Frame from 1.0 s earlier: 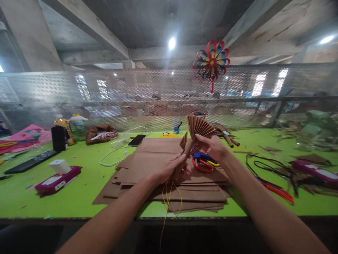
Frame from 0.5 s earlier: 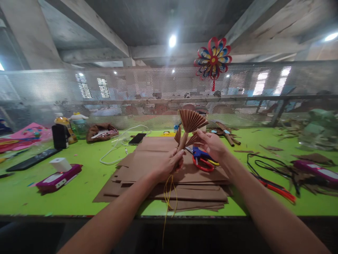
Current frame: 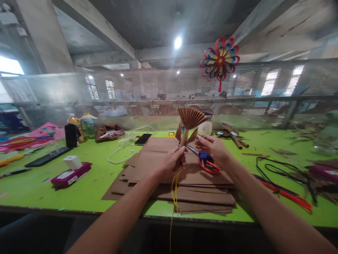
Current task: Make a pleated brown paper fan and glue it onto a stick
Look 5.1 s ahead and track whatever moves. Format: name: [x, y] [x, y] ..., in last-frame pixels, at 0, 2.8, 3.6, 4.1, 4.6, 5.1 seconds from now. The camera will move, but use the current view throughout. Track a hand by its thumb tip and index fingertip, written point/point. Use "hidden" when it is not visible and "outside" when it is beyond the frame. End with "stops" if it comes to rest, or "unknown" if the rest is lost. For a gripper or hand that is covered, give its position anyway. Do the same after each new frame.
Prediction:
pleated brown paper fan on a stick with yellow string: [185, 134] [123, 156] [121, 159] stops
left hand: [184, 147]/[187, 152] [122, 156]/[117, 160] outside outside unknown
right hand: [199, 139]/[197, 141] [207, 152]/[208, 154] [219, 140]/[216, 140] [217, 141]/[215, 142] [220, 142]/[218, 143] [215, 142]/[214, 143]

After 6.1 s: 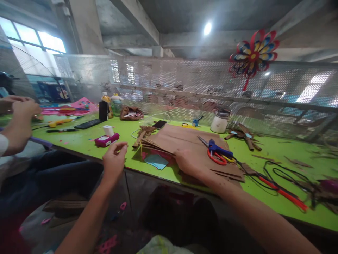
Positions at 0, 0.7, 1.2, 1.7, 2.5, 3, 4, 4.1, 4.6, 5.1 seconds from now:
small light blue paper piece: [156, 160] [161, 163] [164, 165] [160, 162] [159, 159] [159, 160] [139, 159] [137, 160] [155, 142] [166, 148]
left hand: [128, 147]/[128, 145] [163, 169]/[160, 161] [161, 167]/[161, 165] [158, 163]/[156, 165] [157, 161]/[154, 166] [156, 161]/[156, 163] [135, 159]/[133, 160] [131, 161]/[129, 162] [155, 139]/[153, 138] [167, 143]/[160, 147]
right hand: [178, 157]/[176, 160] [177, 155]/[177, 158] [177, 157]/[177, 159] [176, 157]/[177, 160] [176, 158]/[177, 160] [176, 158]/[177, 161] [176, 160]/[174, 160] [177, 161]/[172, 160] [169, 172]/[168, 168] [170, 171]/[168, 167]

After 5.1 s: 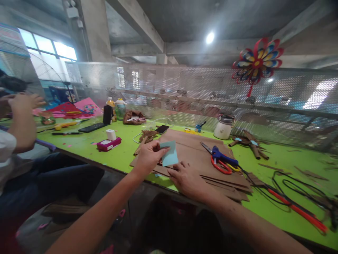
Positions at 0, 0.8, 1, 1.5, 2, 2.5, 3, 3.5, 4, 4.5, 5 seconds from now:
small light blue paper piece: [168, 154] [173, 172] [174, 171] [178, 172] [181, 167] [186, 167] [186, 161] [173, 158] [172, 164] [176, 160] [177, 161]
small light blue paper piece: hidden hidden hidden [174, 184] [173, 173] [165, 169] [144, 166] [126, 160] [138, 168] [159, 175] [163, 173]
left hand: [169, 149]/[162, 153] [178, 166]/[166, 171] [172, 164]/[167, 171] [173, 172]/[172, 175] [176, 167]/[170, 170] [166, 170]/[163, 171] [147, 162]/[148, 161] [128, 163]/[127, 161] [136, 170]/[138, 166] [152, 180]/[161, 172] [158, 174]/[164, 168]
right hand: [172, 179]/[169, 174] [179, 162]/[181, 172] [181, 161]/[180, 168] [182, 160]/[181, 168] [185, 158]/[184, 162] [184, 160]/[185, 153] [191, 159]/[185, 152] [171, 175]/[169, 161] [174, 176]/[175, 177] [177, 166]/[179, 170] [177, 167]/[178, 171]

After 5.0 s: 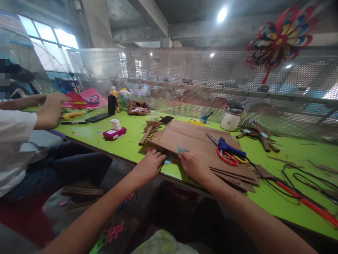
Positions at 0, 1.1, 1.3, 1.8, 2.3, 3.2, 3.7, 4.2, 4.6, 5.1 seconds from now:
small light blue paper piece: [182, 150] [204, 139] [206, 139] [207, 140] [210, 141] [209, 146] [209, 144] [210, 145] [212, 146] [212, 147]
left hand: [162, 162]/[168, 157] [203, 126]/[209, 137] [208, 135]/[209, 139] [206, 137]/[208, 137] [208, 139]/[211, 141] [210, 141]/[208, 146] [209, 141]/[207, 144] [210, 140]/[207, 144] [209, 142]/[205, 147] [211, 143]/[205, 148]
right hand: [181, 156]/[182, 160] [204, 138]/[205, 126] [206, 138]/[208, 127] [210, 138]/[209, 136] [214, 139]/[212, 136] [216, 144]/[210, 141] [216, 142]/[211, 135] [210, 141]/[211, 144] stops

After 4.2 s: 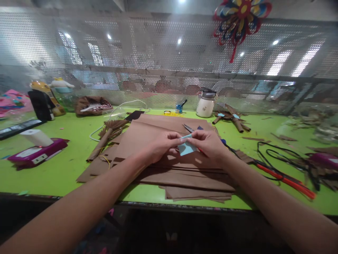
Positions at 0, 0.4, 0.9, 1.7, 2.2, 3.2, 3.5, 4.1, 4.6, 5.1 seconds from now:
small light blue paper piece: [187, 145] [190, 146] [191, 147] [185, 139] [183, 136] [184, 139] stops
left hand: [186, 140]/[184, 144] [186, 142]/[182, 149] [188, 143]/[182, 150] [180, 137]/[176, 141] [180, 138]/[180, 139] [184, 140]/[187, 141] [184, 142]/[187, 141] [182, 141]/[181, 141] [182, 139]/[179, 138] [186, 142]/[184, 143]
right hand: [187, 140]/[188, 143] [189, 140]/[189, 141] [188, 138]/[188, 143] [193, 136]/[186, 130] [186, 143]/[180, 141] [187, 140]/[186, 142] [187, 139]/[186, 141] [188, 141]/[186, 140] [184, 145]/[182, 142] [185, 142]/[185, 143]

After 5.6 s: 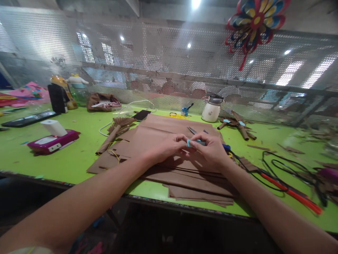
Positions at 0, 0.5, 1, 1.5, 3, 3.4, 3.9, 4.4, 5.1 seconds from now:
small light blue paper piece: [190, 143] [191, 143] [192, 145] [193, 143] [198, 148] [199, 148] [198, 142] stops
left hand: [192, 145]/[191, 147] [195, 148]/[193, 148] [193, 147]/[190, 149] [192, 144]/[189, 148] [189, 147]/[188, 149] [192, 149]/[191, 152] [194, 149]/[196, 154] [194, 149]/[196, 155] [197, 150]/[193, 155]
right hand: [191, 143]/[191, 144] [191, 144]/[192, 143] [192, 144]/[192, 144] [194, 137]/[192, 140] [201, 151]/[193, 144] [200, 153]/[195, 149] [198, 144]/[197, 146] [195, 145]/[196, 146] [194, 145]/[197, 152]

